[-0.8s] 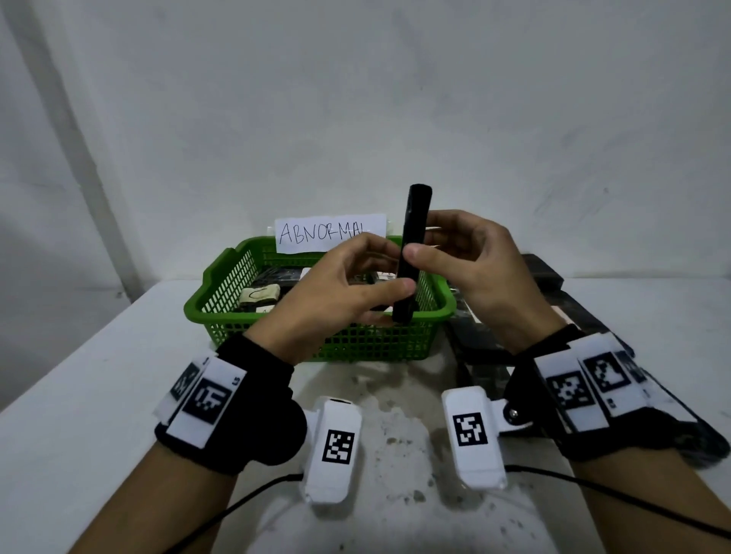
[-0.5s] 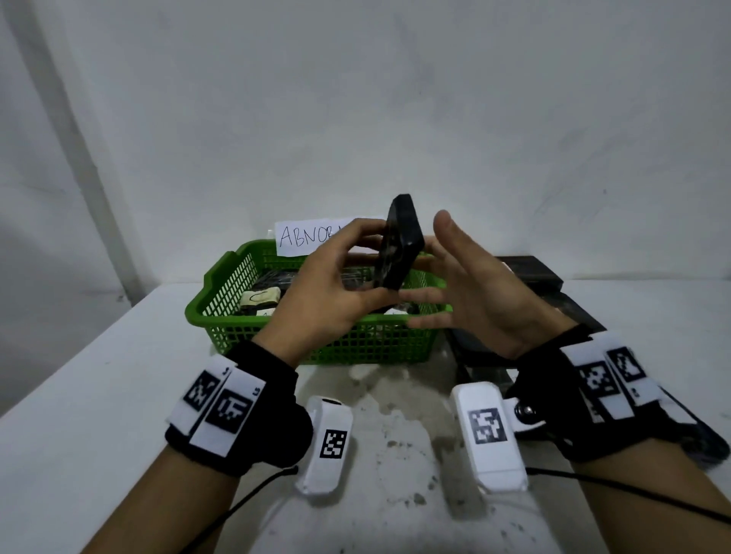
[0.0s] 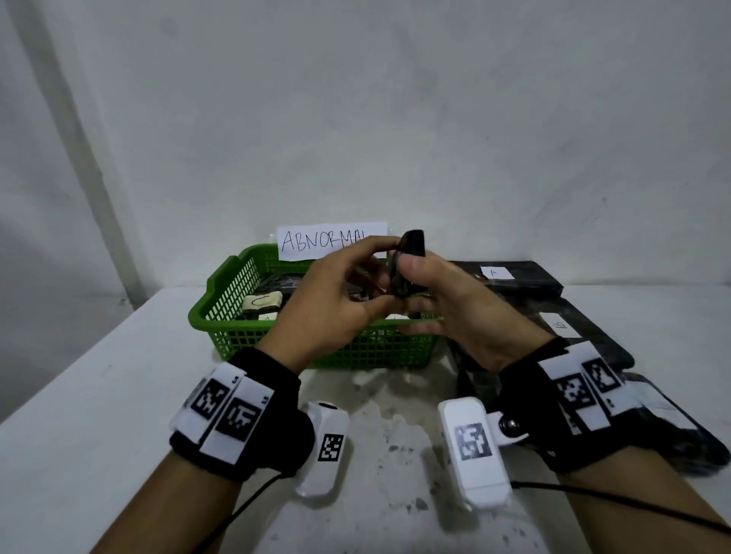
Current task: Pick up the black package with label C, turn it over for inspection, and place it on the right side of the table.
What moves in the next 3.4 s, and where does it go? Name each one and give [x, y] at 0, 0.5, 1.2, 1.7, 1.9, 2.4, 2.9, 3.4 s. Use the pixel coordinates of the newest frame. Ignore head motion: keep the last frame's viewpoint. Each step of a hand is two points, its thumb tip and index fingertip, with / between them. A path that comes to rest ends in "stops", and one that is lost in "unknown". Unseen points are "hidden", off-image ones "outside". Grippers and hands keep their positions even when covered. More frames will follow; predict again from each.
black package with white label: [408, 263] [398, 282] [415, 291] [428, 275] [433, 274] [493, 306] [573, 487] [537, 467]
left hand: [402, 300]/[411, 242] [395, 256]/[412, 289] [411, 317]/[404, 299] [412, 324]/[414, 270] [419, 323]/[422, 268] [473, 306]/[481, 288] [532, 473]/[515, 429] [502, 452]/[466, 446]
right hand: [400, 267]/[379, 263] [380, 295]/[386, 250] [410, 265]/[408, 258] [444, 223]/[401, 253] [436, 219]/[407, 253] [525, 233]/[476, 272] [556, 474]/[528, 439] [540, 460]/[512, 439]

